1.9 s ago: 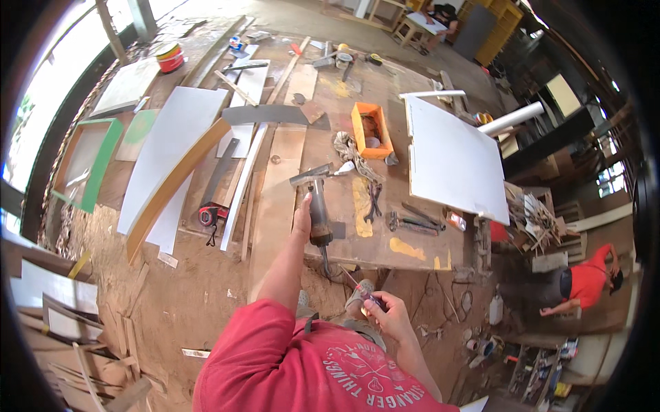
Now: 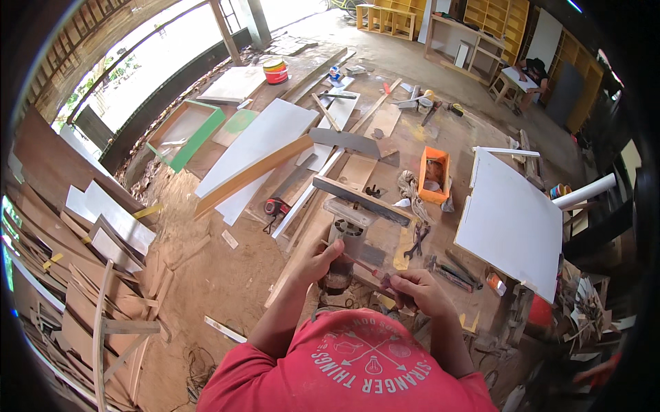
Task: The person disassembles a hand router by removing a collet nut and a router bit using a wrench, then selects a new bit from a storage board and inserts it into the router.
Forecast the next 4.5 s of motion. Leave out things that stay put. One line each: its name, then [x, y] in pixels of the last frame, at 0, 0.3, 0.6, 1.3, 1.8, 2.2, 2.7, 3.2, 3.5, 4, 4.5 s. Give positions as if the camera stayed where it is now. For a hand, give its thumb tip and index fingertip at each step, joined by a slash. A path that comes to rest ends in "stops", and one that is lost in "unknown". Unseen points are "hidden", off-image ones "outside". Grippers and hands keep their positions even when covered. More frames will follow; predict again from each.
grey corded router motor: [341, 260] [344, 265] [341, 271] [341, 279] [344, 274] [364, 270] [362, 265] [381, 255] [377, 242] [385, 242] [384, 243]
clear router base with wooden fence: [356, 208] [367, 225] [360, 223] [356, 226] [344, 218] [348, 209] [322, 210] [310, 209] [327, 226] [322, 229] [329, 229]
purple-handled screwdriver: [388, 281] [392, 288] [400, 285] [397, 280] [426, 264] [414, 274] [414, 274] [414, 274] [414, 274] [424, 270] [433, 267]
left hand: [338, 241]/[345, 224] [357, 262]/[351, 230] [357, 261]/[348, 235] [350, 256]/[345, 241] [341, 251]/[340, 238] [353, 254]/[356, 238] [352, 243]/[342, 225] [316, 230]/[314, 220] [334, 248]/[324, 229] [328, 254]/[308, 238] [386, 257]/[366, 240]
right hand: [394, 278]/[385, 288] [401, 287]/[394, 298] [401, 293]/[404, 282] [395, 286]/[399, 272] [421, 270]/[429, 266] [373, 292]/[366, 263] [357, 295]/[371, 262] [367, 272]/[374, 273] [362, 257]/[387, 261] [389, 267]/[403, 263] [424, 276]/[431, 268]

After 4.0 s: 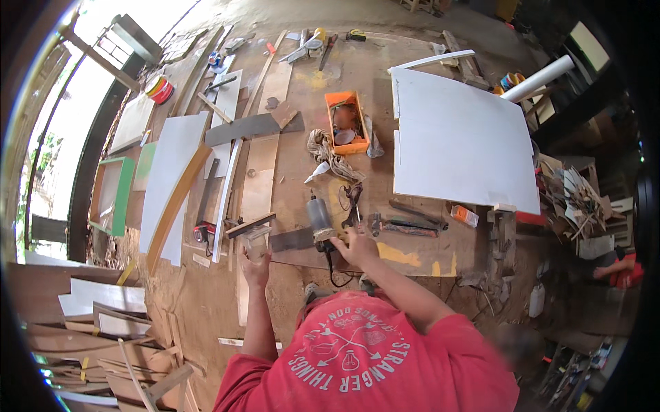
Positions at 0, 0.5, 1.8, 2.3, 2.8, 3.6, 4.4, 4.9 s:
purple-handled screwdriver: [369, 238] [380, 229] [392, 213] stops
small dark wrench: [350, 212] [350, 212] [395, 159] [357, 213] [340, 226] stops
dark open-end wrench: [357, 209] [357, 209] [357, 209] [357, 209] [357, 209] [357, 209] [369, 222] [343, 209]
router bit with collet: [312, 194] [313, 194] [330, 200] [338, 210] stops
left hand: [269, 253]/[246, 245] [324, 236]/[298, 226] [322, 241]/[306, 219] [320, 250]/[308, 229] [327, 235]/[319, 212] [336, 225]/[325, 213] stops
right hand: [333, 244]/[349, 230] [376, 237]/[381, 226] [399, 170]/[399, 158] [357, 216]/[357, 210] [339, 228]/[339, 224] [345, 228]/[343, 223] [376, 209]/[380, 210] [355, 215]/[354, 210]

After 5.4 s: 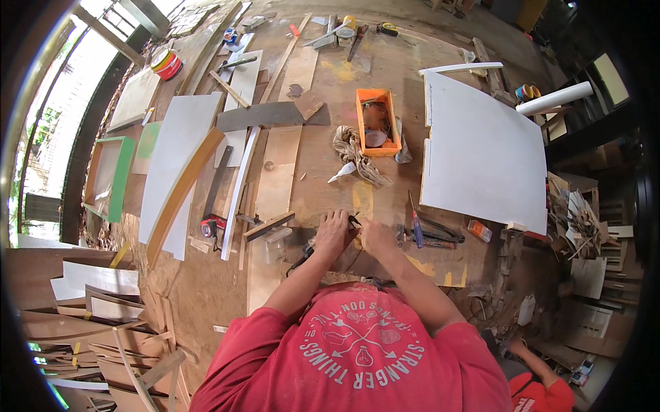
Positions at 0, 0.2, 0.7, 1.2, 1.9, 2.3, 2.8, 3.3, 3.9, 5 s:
dark open-end wrench: [358, 224] [358, 222] [362, 220] [359, 222] [366, 224] [366, 215] [367, 205] [368, 194] hidden [368, 229]

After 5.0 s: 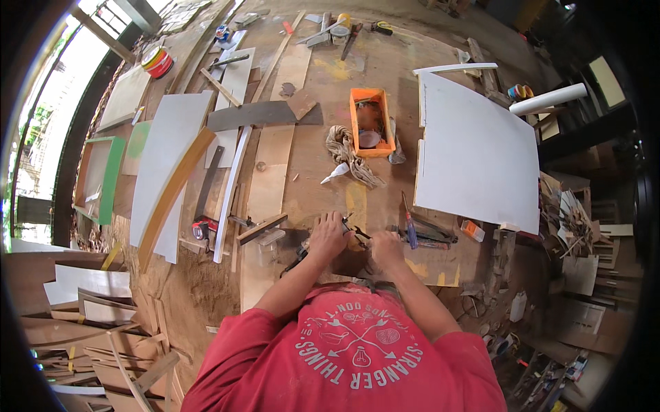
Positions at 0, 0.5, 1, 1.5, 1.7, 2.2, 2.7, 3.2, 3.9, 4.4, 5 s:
dark open-end wrench: [364, 234] [356, 230] [349, 221] [351, 228] [355, 231] [369, 228] [367, 230] [366, 230] [364, 232] [349, 215] [344, 213]
left hand: [353, 233]/[340, 219] [352, 232]/[338, 216] [345, 232]/[338, 219] [350, 232]/[341, 215] [350, 233]/[341, 216] [350, 232]/[340, 213] [349, 231]/[339, 210] [349, 231]/[340, 212] [349, 231]/[339, 211] [348, 232]/[326, 219] [345, 232]/[327, 221]
right hand: [369, 244]/[369, 240] [358, 232]/[364, 235] [354, 227]/[356, 226] [355, 234]/[359, 236] [358, 234]/[360, 233] [373, 236]/[375, 231] [371, 240]/[372, 234] [372, 241]/[373, 237] [371, 243]/[371, 239] [357, 230]/[360, 228] [356, 228]/[357, 225]

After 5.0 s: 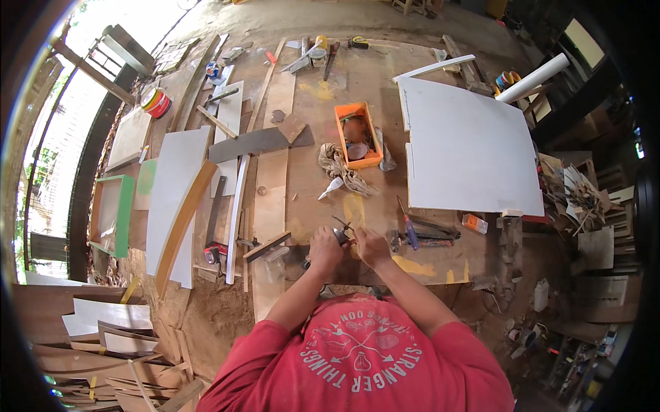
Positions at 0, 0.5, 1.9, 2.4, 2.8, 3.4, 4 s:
grey corded router motor: [333, 241] [334, 241] [328, 254] stops
dark open-end wrench: [344, 225] [355, 213] [364, 221] stops
router bit with collet: [349, 225] [346, 228] [352, 244] [383, 230] [378, 234] [329, 279] [275, 319]
left hand: [348, 243]/[331, 234] [351, 242]/[329, 233] [340, 240]/[348, 235] [333, 223]/[334, 220] [328, 225]/[326, 223] [329, 284]/[335, 280] [281, 328]/[277, 318]
right hand: [358, 238]/[359, 235] [353, 227]/[349, 218] [353, 236]/[358, 246] [387, 227]/[384, 231] [378, 237]/[376, 234] [331, 271]/[331, 268] [275, 310]/[270, 307]

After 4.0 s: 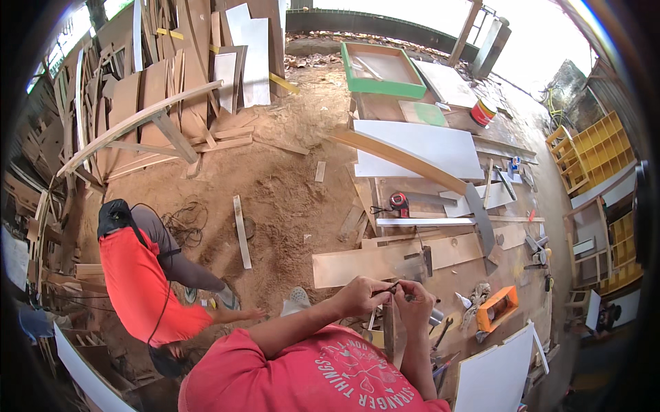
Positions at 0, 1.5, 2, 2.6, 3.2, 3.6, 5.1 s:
router bit with collet: [392, 287] [274, 171] [255, 128] [211, 90] [169, 89] [130, 108] [60, 164]
left hand: [387, 296]/[393, 290] [269, 174]/[276, 172] [249, 128]/[258, 131] [212, 93]/[212, 90] [166, 86]/[167, 86] [128, 108]/[129, 109] [60, 163]/[60, 164]
right hand: [400, 287]/[402, 281] [281, 168]/[280, 168] [262, 126]/[261, 126] [216, 85]/[216, 85] [171, 87]/[173, 86] [132, 106]/[133, 106] [61, 162]/[60, 162]

